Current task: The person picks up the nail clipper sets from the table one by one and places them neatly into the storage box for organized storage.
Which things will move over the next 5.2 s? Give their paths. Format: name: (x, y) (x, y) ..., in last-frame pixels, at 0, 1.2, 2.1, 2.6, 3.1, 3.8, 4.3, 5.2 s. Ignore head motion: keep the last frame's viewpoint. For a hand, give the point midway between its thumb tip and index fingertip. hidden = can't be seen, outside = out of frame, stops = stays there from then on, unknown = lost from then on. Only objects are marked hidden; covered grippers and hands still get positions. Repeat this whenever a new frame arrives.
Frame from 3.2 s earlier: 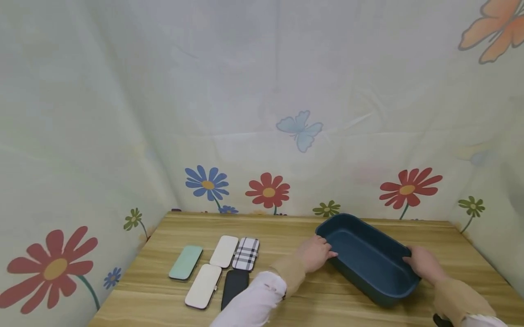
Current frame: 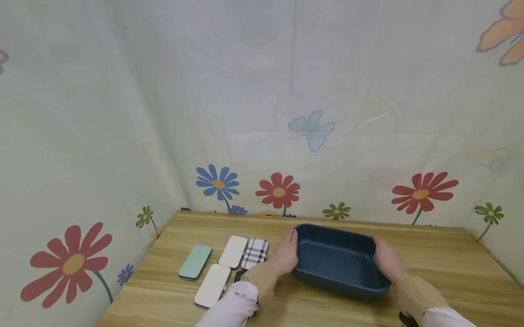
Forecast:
dark teal storage box: (339, 261) (326, 265) (325, 266) (324, 269) (324, 271) (323, 274) stops
left hand: (297, 238) (285, 244) (287, 238) (285, 240) (284, 242) (283, 244) (283, 245) (285, 238)
right hand: (377, 242) (360, 240) (359, 243) (352, 240) (353, 241) stops

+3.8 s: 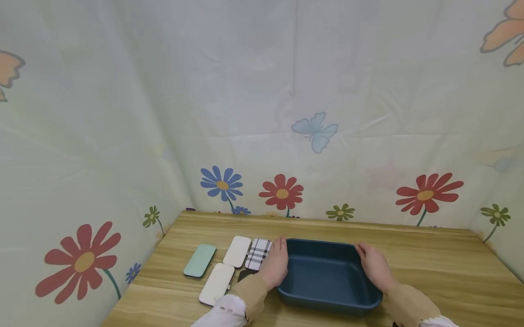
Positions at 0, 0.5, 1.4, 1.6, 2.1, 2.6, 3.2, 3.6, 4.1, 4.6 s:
left hand: (287, 245) (287, 245) (289, 239) (286, 237) (275, 232) (257, 228) (228, 222) (205, 220) (200, 225) (202, 231)

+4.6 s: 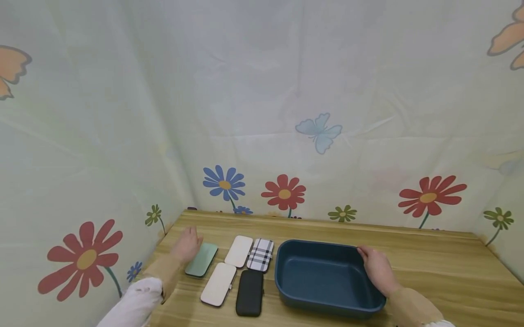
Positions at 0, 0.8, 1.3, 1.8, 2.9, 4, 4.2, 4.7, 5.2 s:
mint green nail clipper case: (201, 260) (201, 260) (201, 260) (203, 260) (204, 259) (207, 257) (206, 256) (204, 250) (206, 247)
left hand: (204, 231) (207, 241) (207, 248) (208, 250) (210, 246) (213, 245) (211, 244) (206, 238) (208, 234)

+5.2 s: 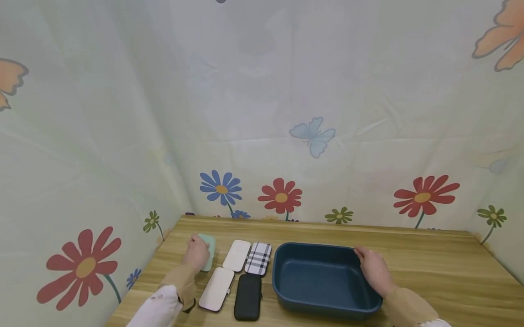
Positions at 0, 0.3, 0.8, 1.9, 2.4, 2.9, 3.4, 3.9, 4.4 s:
mint green nail clipper case: (204, 253) (207, 251) (215, 251) (227, 252) (234, 251) (240, 251) (246, 251) (252, 251) (259, 252)
left hand: (206, 239) (210, 238) (217, 235) (226, 236) (232, 235) (239, 235) (244, 234) (249, 232) unknown

